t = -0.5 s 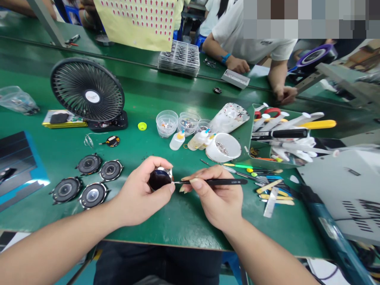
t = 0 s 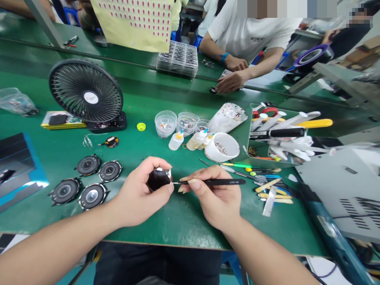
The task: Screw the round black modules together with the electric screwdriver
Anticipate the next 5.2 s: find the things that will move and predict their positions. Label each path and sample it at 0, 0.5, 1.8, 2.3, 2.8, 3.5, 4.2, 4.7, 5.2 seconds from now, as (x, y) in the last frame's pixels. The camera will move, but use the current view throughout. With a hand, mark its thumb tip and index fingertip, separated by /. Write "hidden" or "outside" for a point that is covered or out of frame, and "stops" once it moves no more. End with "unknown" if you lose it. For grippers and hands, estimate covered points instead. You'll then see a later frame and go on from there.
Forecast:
round black module with silver rim: (159, 180) (158, 176) (170, 197) (153, 208) (144, 215) (154, 210) (155, 207) stops
black tweezers: (210, 182) (222, 178) (182, 163) stops
teal electric screwdriver: (326, 226) (326, 226) (328, 231) (339, 233) outside (272, 127) (252, 184) (249, 184) (242, 180)
left hand: (173, 186)/(170, 171) (172, 182)/(166, 163) (176, 204)/(174, 191) (156, 216)/(160, 197) (204, 270)/(210, 247) (167, 216)/(157, 179) (164, 215)/(158, 192) stops
right hand: (189, 181)/(198, 181) (205, 173)/(210, 173) (331, 240)/(350, 247) (344, 255)/(366, 249) unknown

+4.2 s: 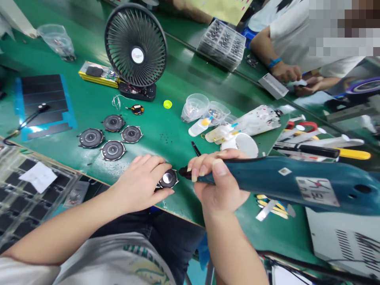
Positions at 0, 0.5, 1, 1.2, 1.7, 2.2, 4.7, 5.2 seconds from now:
teal electric screwdriver: (285, 180) (280, 179) (274, 174) (272, 176) (286, 194) (281, 180) hidden (292, 185)
left hand: (171, 188)/(170, 168) (171, 187)/(170, 168) (172, 188)/(170, 169) (172, 187)/(170, 169) (178, 189)/(161, 163) (170, 181)/(170, 162) (169, 156)/(163, 158) (162, 149)/(167, 145)
right hand: (212, 158)/(222, 157) (210, 158)/(219, 156) (189, 160)/(210, 152) (184, 159)/(204, 155) (203, 160)/(222, 164) (199, 155)/(219, 155) unknown

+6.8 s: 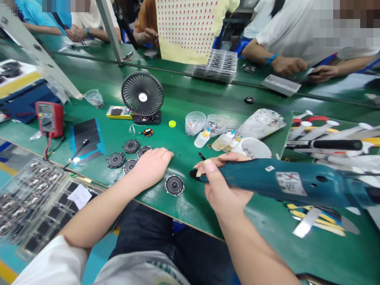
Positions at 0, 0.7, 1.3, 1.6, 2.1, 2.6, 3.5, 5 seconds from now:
teal electric screwdriver: (279, 180) (274, 180) (265, 175) (261, 175) (271, 181) (276, 180) (274, 179) (276, 166)
left hand: (164, 160)/(170, 158) (182, 200)/(180, 179) (179, 197)/(180, 181) (180, 196)/(179, 181) (182, 200)/(176, 180) (177, 194)/(177, 178) (184, 210)/(177, 174) (181, 188)/(178, 178)
right hand: (204, 161)/(222, 158) (196, 166)/(211, 165) (192, 164)/(204, 161) (189, 165)/(204, 166) (194, 166)/(207, 165) (197, 166)/(214, 166) (198, 165)/(213, 164) (207, 155)/(222, 156)

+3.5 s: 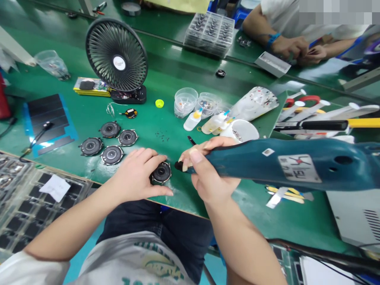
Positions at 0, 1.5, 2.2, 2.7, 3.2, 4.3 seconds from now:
round black module with silver rim: (161, 173) (161, 170) (161, 177) (161, 177) (158, 174) outside
teal electric screwdriver: (276, 162) (277, 146) (233, 139) (379, 253) (331, 221) (331, 221)
left hand: (173, 194)/(166, 158) (170, 172)/(167, 162) (172, 159)/(165, 165) (155, 158)/(157, 145) (154, 174)/(153, 153) outside
right hand: (190, 149)/(208, 147) (202, 137)/(218, 137) (233, 138)/(235, 138) outside (377, 225)/(349, 210) unknown

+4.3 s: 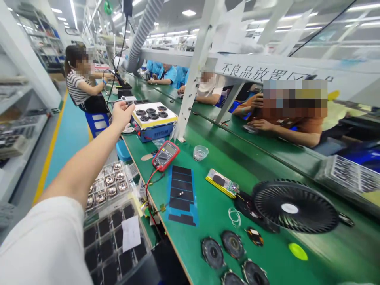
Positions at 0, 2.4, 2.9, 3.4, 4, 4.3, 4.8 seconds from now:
round black module: (213, 253) (213, 253) (213, 253) (200, 256) outside outside outside
left hand: (134, 107)/(128, 104) (129, 115)/(129, 116) (202, 273)/(210, 239) (201, 265)/(207, 234) outside outside outside

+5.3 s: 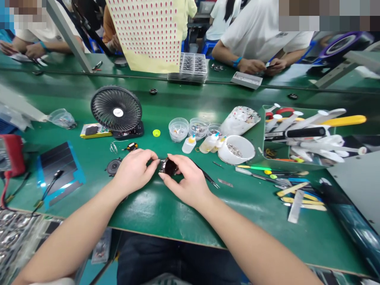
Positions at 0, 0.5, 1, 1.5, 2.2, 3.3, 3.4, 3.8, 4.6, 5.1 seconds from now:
round black module: (169, 167) (170, 168) (167, 167) (169, 164) (164, 167) (166, 160) (166, 160) (165, 162) (168, 158) (169, 157)
left hand: (156, 159)/(156, 162) (166, 167)/(163, 176) (162, 157)/(161, 172) (162, 166)/(164, 162) (161, 163)/(163, 164) (161, 161)/(164, 162) (162, 160)/(164, 162) (162, 164)/(161, 166) (157, 160)/(161, 157) (162, 164)/(164, 165)
right hand: (163, 174)/(165, 154) (164, 174)/(164, 156) (161, 174)/(163, 153) (172, 158)/(167, 152) (166, 163)/(161, 156) (171, 157)/(168, 149) (172, 158)/(169, 149) (169, 161)/(166, 151) (174, 156)/(172, 147) (172, 158)/(172, 146)

